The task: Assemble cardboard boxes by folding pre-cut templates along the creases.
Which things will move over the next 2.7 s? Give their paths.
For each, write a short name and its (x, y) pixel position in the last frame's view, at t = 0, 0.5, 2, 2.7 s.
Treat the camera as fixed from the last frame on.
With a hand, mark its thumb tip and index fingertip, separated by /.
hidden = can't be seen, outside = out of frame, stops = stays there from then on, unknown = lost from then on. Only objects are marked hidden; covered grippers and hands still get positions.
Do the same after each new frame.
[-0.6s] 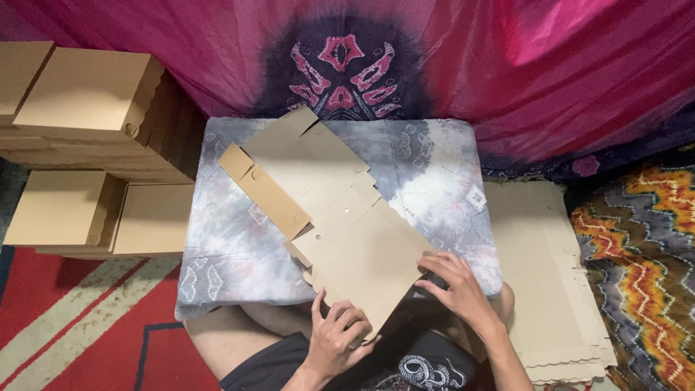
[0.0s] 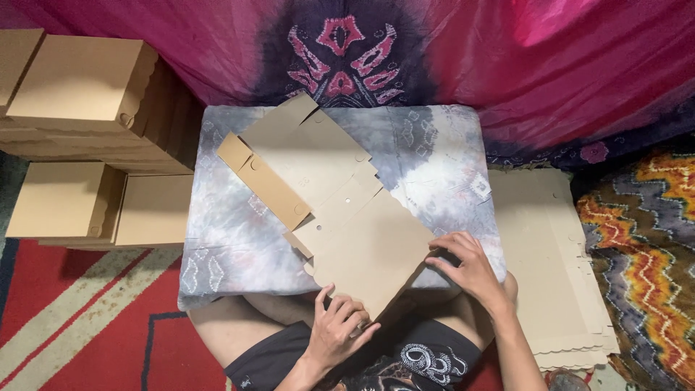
left hand: (380, 323)/(365, 320) (377, 307)/(362, 315) (288, 182)/(229, 165) (277, 195)/(272, 171)
right hand: (427, 264)/(429, 247) (415, 269)/(422, 241) (343, 154)/(350, 142) (393, 172)/(396, 158)

